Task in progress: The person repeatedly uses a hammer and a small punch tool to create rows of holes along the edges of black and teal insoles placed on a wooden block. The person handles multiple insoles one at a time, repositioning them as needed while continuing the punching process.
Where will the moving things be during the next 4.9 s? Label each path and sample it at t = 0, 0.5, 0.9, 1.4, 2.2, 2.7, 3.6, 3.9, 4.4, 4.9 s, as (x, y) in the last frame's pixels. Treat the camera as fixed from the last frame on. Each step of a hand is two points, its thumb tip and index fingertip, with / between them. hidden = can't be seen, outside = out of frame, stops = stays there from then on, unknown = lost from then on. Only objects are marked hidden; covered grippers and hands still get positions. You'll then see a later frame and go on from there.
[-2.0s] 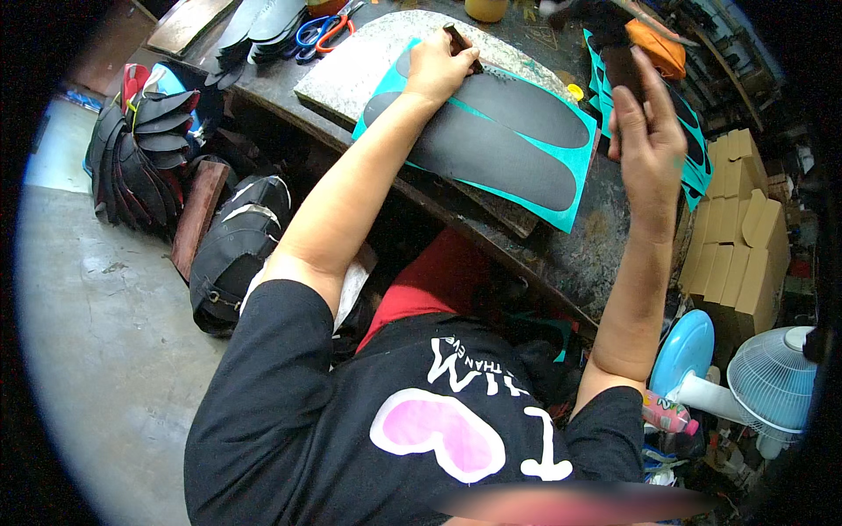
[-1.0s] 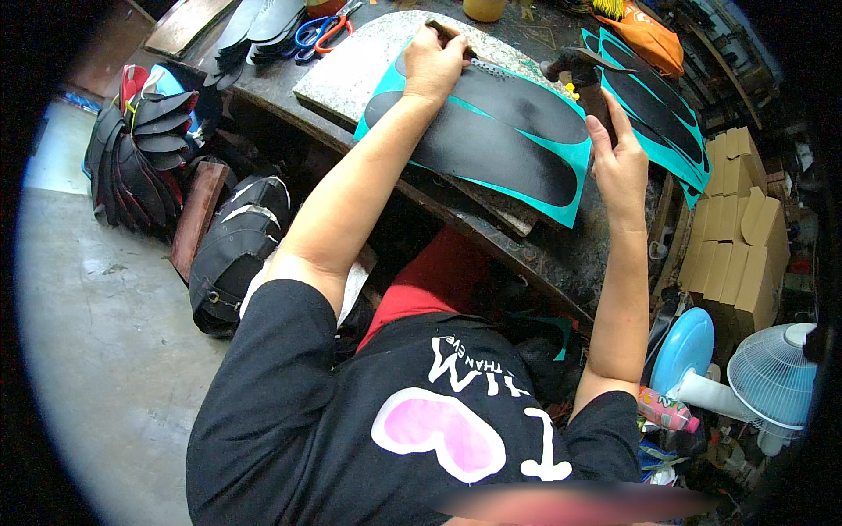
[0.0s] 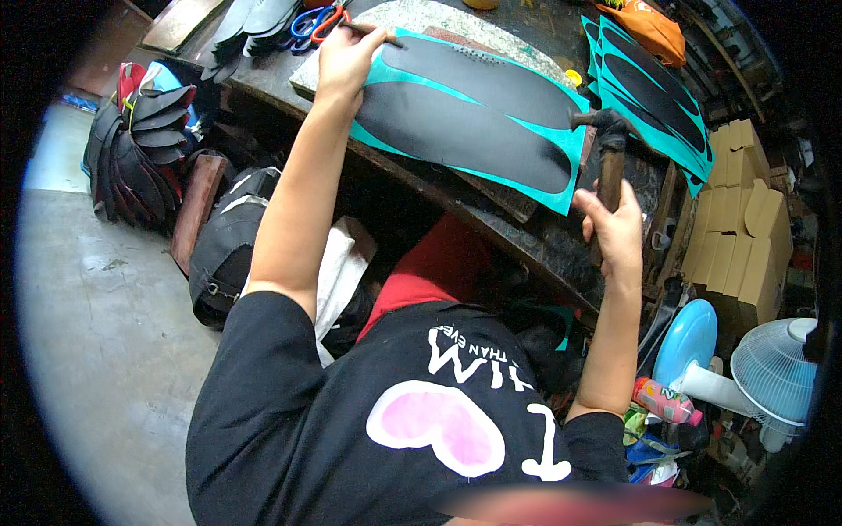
claw hammer with wooden handle: (610, 168) (617, 122) (620, 145) (587, 161) (578, 140) (570, 142) (627, 164) (634, 157) (644, 166) (613, 175)
small metal hole punch: (372, 32) (389, 20) (387, 68) (428, 63) (472, 77) (498, 88) (506, 97) (490, 94) (501, 100) (456, 65)
teal sheet with black insoles: (468, 116) (489, 84) (500, 97) (470, 114) stops
left hand: (386, 27)/(386, 26) (408, 13)/(410, 9) (396, 64)/(394, 59) (437, 65)/(433, 61) (476, 82)/(470, 76) (499, 100)/(491, 88) (512, 108)/(504, 99) (502, 97)/(494, 91) (513, 104)/(503, 95) (472, 68)/(464, 65)
right hand: (577, 192)/(590, 185) (586, 136)/(605, 129) (594, 163)/(615, 151) (579, 187)/(590, 166) (571, 160)/(590, 121) (564, 160)/(586, 117) (610, 188)/(645, 148) (625, 195)/(650, 155) (632, 207)/(659, 168) (609, 199)/(626, 167)

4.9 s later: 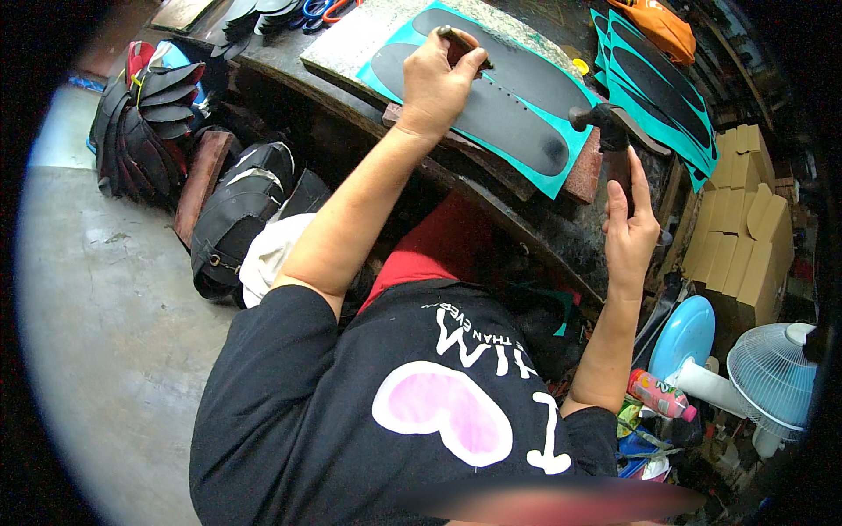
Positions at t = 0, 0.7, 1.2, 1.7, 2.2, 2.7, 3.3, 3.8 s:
claw hammer with wooden handle: (616, 160) (596, 114) (602, 126) (611, 137) (628, 145) (613, 151) (570, 118) (580, 125)
small metal hole punch: (464, 47) (465, 61) (474, 64) (485, 70) (497, 78) (459, 46) (503, 74) (517, 82)
left hand: (480, 50)/(473, 47) (479, 60)/(472, 57) (492, 65)/(483, 59) (501, 72)/(492, 67) (514, 80)/(504, 75) (479, 50)/(471, 44) (504, 82)/(494, 68) (514, 95)/(508, 83)
right hand: (611, 183)/(629, 154) (594, 134)/(613, 99) (599, 149)/(617, 118) (605, 162)/(624, 126) (623, 173)/(642, 142) (609, 175)/(626, 144) (564, 142)/(582, 102) (574, 148)/(593, 109)

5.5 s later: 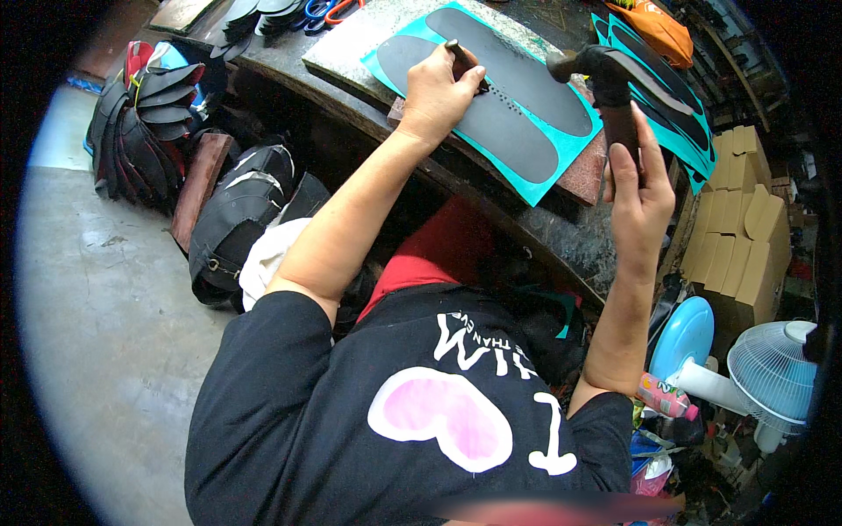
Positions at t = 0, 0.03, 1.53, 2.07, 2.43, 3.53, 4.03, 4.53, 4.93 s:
claw hammer with wooden handle: (616, 116) (623, 115) (583, 175) (623, 148) (709, 153) (588, 124) (587, 126) (621, 127) (621, 134)
small metal hole punch: (468, 66) (468, 66) (479, 55) (497, 70) (507, 72) (512, 70) (515, 77) (485, 64) (473, 54)
left hand: (481, 68)/(471, 63) (483, 69)/(472, 64) (492, 53)/(485, 52) (511, 75)/(503, 71) (523, 79)/(512, 71) (510, 76)/(503, 63) (520, 87)/(510, 71) (498, 69)/(487, 62) (486, 56)/(476, 50)
right hand: (617, 149)/(635, 111) (622, 149)/(641, 110) (548, 201)/(563, 191) (613, 172)/(624, 144) (685, 176)/(707, 136) (591, 138)/(609, 103) (593, 144)/(613, 109) (615, 151)/(628, 120) (614, 167)/(630, 143)

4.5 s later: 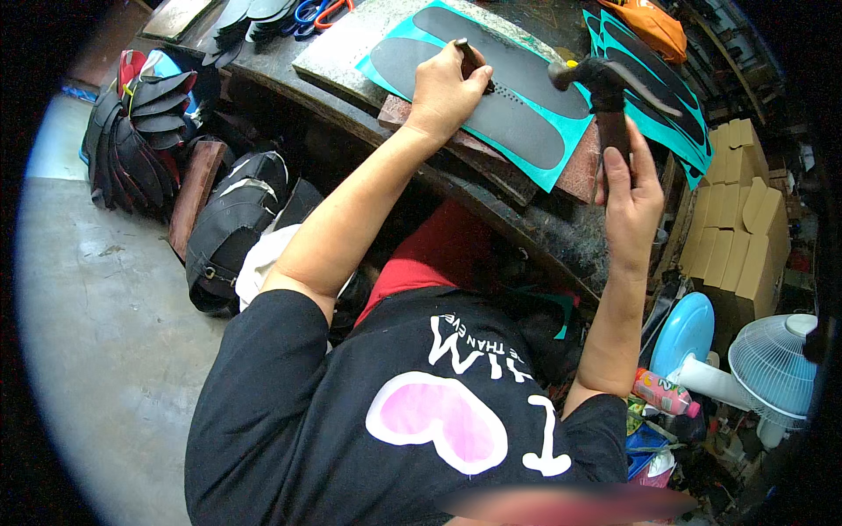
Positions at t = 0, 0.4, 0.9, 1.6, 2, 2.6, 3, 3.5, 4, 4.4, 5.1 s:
claw hammer with wooden handle: (610, 125) (612, 132) (635, 194) (639, 210) (639, 210) (639, 210) (639, 210) (639, 210) (632, 207) (634, 166) (639, 199)
small metal hole punch: (475, 64) (463, 54) (315, 6) (405, 53) (338, 37) (409, 76) (409, 39) (407, 38) (427, 25) (428, 9) (577, 49)
teal sheet with black insoles: (480, 89) (484, 85) (437, 34) (373, 14) stops
teal sheet with black insoles: (655, 85) (655, 85) (655, 85) (650, 84) (510, 124) (504, 140) (495, 103) (482, 126) (495, 122) (506, 128) (506, 128)
reddish-brown punching board: (491, 116) (491, 116) (491, 116) (491, 116) (491, 116) (491, 116) (499, 122) (483, 132) (499, 140) stops
left hand: (489, 69)/(477, 62) (476, 56)/(466, 51) (325, 7)/(320, 5) (418, 51)/(411, 48) (338, 32)/(340, 31) (423, 69)/(420, 66) (419, 35)/(416, 33) (420, 34)/(417, 32) (441, 25)/(436, 23) (455, 17)/(446, 13) (580, 60)/(576, 50)
right hand: (609, 149)/(622, 117) (609, 165)/(624, 140) (628, 216)/(641, 194) (652, 108)/(651, 91) (526, 179)/(524, 162) (596, 143)/(611, 114) (566, 101)/(583, 77) (559, 138)/(586, 112) (628, 219)/(644, 209) (625, 183)/(623, 179) (624, 217)/(632, 208)

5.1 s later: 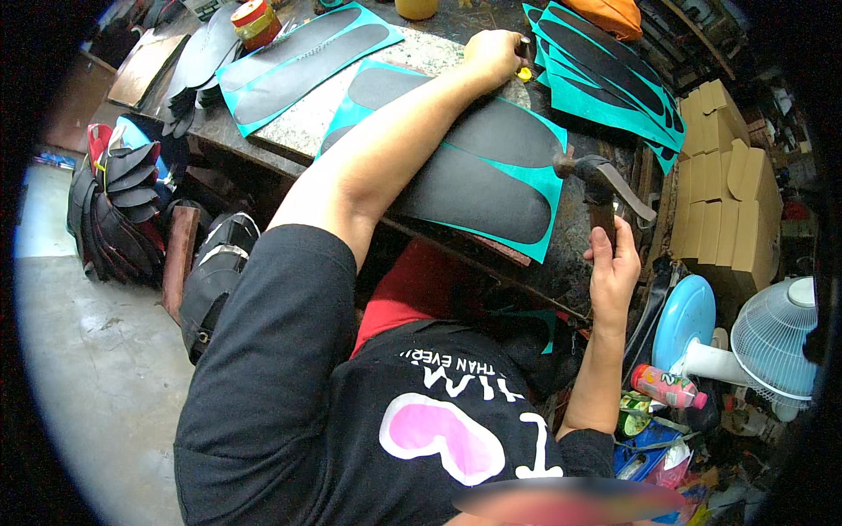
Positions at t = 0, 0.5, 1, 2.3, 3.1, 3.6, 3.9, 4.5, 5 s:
claw hammer with wooden handle: (600, 210) (574, 151) (511, 39) (536, 81) (573, 103) (587, 111) (539, 131) (539, 95) (524, 94)
small metal hole punch: (522, 50) (390, 55) (415, 56) (456, 58) (441, 59) (447, 59) (488, 69) (408, 57) (411, 58)
left hand: (528, 62)/(522, 52) (405, 50)/(400, 48) (427, 60)/(417, 53) (459, 68)/(449, 58) (454, 60)/(449, 61) (467, 62)/(463, 61) (493, 83)/(487, 65) (425, 55)/(416, 54) (427, 52)/(421, 51)
right hand: (593, 225)/(602, 211) (581, 165)/(581, 147) (543, 63)/(552, 24) (549, 83)/(564, 42) (579, 107)/(592, 81) (588, 110)/(602, 83) (559, 107)/(575, 67) (560, 99)/(569, 70) (541, 92)/(552, 66)

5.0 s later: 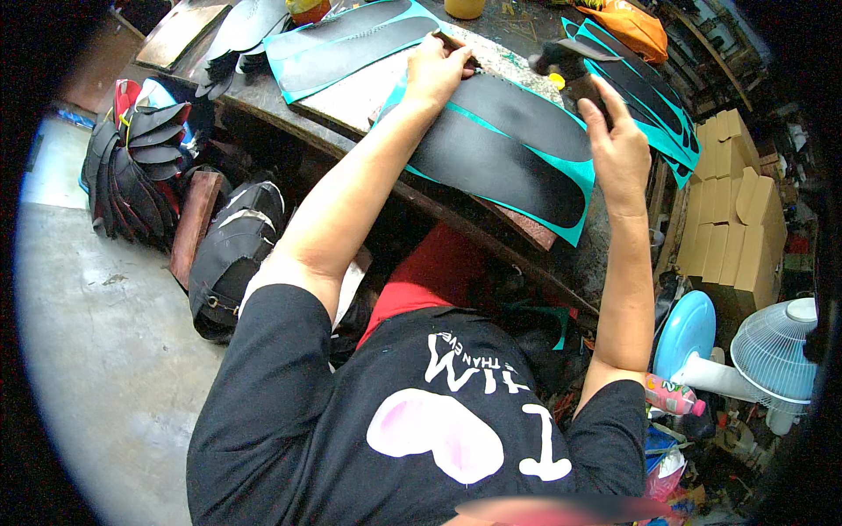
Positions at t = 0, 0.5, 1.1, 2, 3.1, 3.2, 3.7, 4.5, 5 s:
claw hammer with wooden handle: (583, 89) (582, 99) (613, 95) (597, 104) (635, 64) (623, 74) (632, 81) (597, 115) (625, 65)
small metal hole punch: (458, 53) (467, 53) (484, 57) (496, 55) (476, 52) (490, 53) (498, 60) (460, 37) (477, 53)
left hand: (474, 50)/(468, 48) (484, 50)/(480, 50) (498, 59)/(491, 54) (505, 59)/(497, 48) (486, 59)/(477, 51) (496, 64)/(490, 52) (506, 70)/(500, 61) (478, 36)/(473, 34) (490, 60)/(482, 51)
right hand: (579, 98)/(590, 76) (578, 105)/(590, 83) (611, 107)/(624, 85) (594, 115)/(607, 91) (622, 88)/(638, 56) (600, 85)/(615, 52) (615, 92)/(630, 60) (595, 124)/(605, 107) (611, 87)/(624, 53)

